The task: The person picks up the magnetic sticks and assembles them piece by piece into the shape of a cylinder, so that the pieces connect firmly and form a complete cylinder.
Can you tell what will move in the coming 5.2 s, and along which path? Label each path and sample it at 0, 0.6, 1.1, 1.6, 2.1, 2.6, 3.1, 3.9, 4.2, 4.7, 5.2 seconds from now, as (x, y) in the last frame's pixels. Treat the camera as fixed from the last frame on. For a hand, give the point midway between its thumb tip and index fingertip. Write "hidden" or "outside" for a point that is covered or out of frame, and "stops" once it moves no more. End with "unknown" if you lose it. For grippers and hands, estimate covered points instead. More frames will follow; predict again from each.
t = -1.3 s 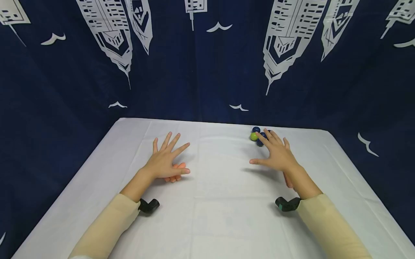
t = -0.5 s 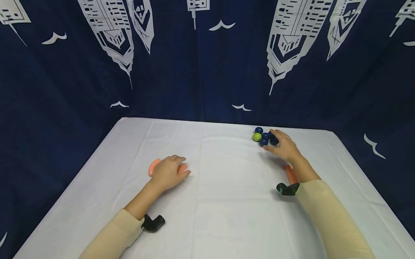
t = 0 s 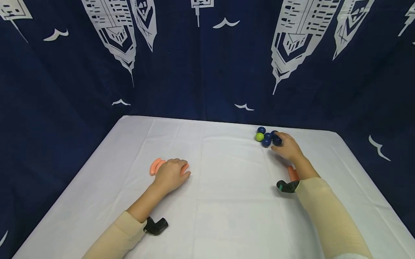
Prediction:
curved peach magnetic stick: (185, 169) (188, 169) (190, 171) (192, 167) (196, 164) (200, 162) (205, 159) (209, 157) (211, 157) (215, 158) (218, 160)
blue magnetic ball: (278, 141) (278, 142) (280, 142) (279, 142) (276, 143) (268, 144) (259, 148) (245, 152) (239, 154) (233, 157) (229, 159)
left hand: (192, 169) (192, 171) (194, 172) (198, 168) (202, 164) (207, 162) (212, 159) (216, 157) (217, 157) (221, 157) (225, 160)
right hand: (278, 139) (281, 140) (282, 141) (282, 140) (278, 141) (270, 144) (262, 146) (247, 151) (242, 153) (235, 156) (231, 158)

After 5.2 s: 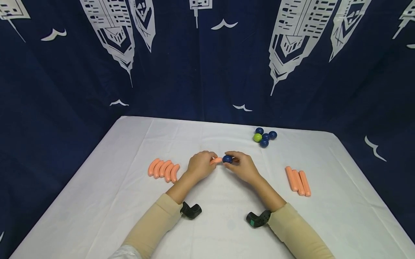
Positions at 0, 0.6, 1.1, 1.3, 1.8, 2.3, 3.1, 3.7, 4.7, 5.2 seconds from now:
curved peach magnetic stick: (217, 160) (218, 161) (223, 159) (223, 159) stops
curved peach magnetic stick: (174, 173) (174, 173) (174, 173) (174, 173) (174, 173) (175, 171) (177, 170) (181, 173) (206, 192) (211, 189)
blue magnetic ball: (228, 159) (229, 162) (232, 167) (229, 168) stops
left hand: (223, 160) (224, 161) (226, 158) (225, 156) (224, 157) (202, 158) (181, 170) (185, 173) (213, 190) (216, 188)
right hand: (229, 159) (230, 162) (233, 168) stops

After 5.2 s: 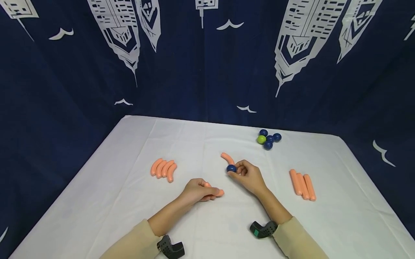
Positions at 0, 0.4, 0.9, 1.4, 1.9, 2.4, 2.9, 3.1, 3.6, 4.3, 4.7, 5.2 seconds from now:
curved peach magnetic stick: (228, 158) (228, 158) (228, 158) (228, 158) (228, 158) (228, 158) (228, 158) (228, 158) (219, 159) (217, 167) (215, 170) (214, 169)
curved peach magnetic stick: (213, 191) (218, 182) (220, 178) (222, 177) (221, 178) (221, 178) (220, 177) (221, 178) (227, 181) (233, 186) (237, 179) (237, 175)
left hand: (219, 190) (222, 182) (226, 178) (231, 176) (230, 177) (230, 176) (230, 176) (229, 177) (231, 179) (220, 166) (219, 169) (220, 170)

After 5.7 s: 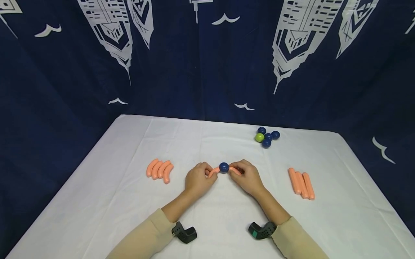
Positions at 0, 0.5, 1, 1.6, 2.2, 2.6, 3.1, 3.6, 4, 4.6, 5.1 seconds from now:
curved peach magnetic stick: (213, 171) (224, 191) (216, 193) (225, 192) (222, 190) stops
curved peach magnetic stick: (236, 171) (235, 172) (231, 174) (229, 167) (224, 166) stops
blue magnetic ball: (224, 168) (222, 174) (218, 173) (217, 174) (217, 175) (217, 174) (217, 174) (215, 174) (215, 174) (214, 173) (212, 172)
left hand: (218, 173) (224, 178) (227, 171) (228, 173) (229, 173) (229, 173) (228, 173) (227, 172) (227, 172) (225, 170) (223, 169)
right hand: (233, 169) (233, 169) (230, 170) (234, 167) (246, 156) (268, 142) (274, 141) (273, 142) (273, 142) (273, 142) (270, 145)

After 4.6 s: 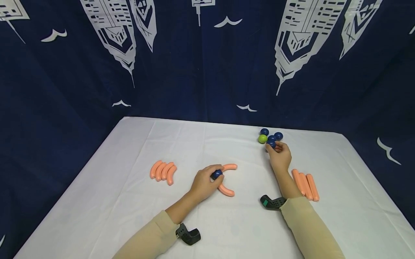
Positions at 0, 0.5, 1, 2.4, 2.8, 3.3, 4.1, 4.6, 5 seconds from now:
blue magnetic ball: (270, 144) (268, 148) (262, 151) (239, 164) (238, 165) (237, 165) (235, 165) (234, 164) (233, 162)
right hand: (276, 143) (273, 147) (267, 150) (242, 164) (241, 165) (241, 164) (241, 165) (240, 164) (242, 161)

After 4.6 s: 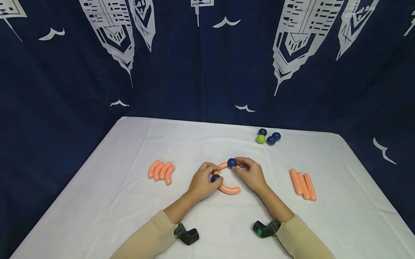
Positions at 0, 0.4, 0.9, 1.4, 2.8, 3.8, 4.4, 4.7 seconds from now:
blue magnetic ball: (271, 140) (271, 140) (271, 140) (271, 140) (271, 140) (273, 142) (267, 145) (262, 148)
right hand: (238, 164) (241, 160) (254, 150) (273, 140) (277, 140) (279, 142) (272, 145) (268, 148)

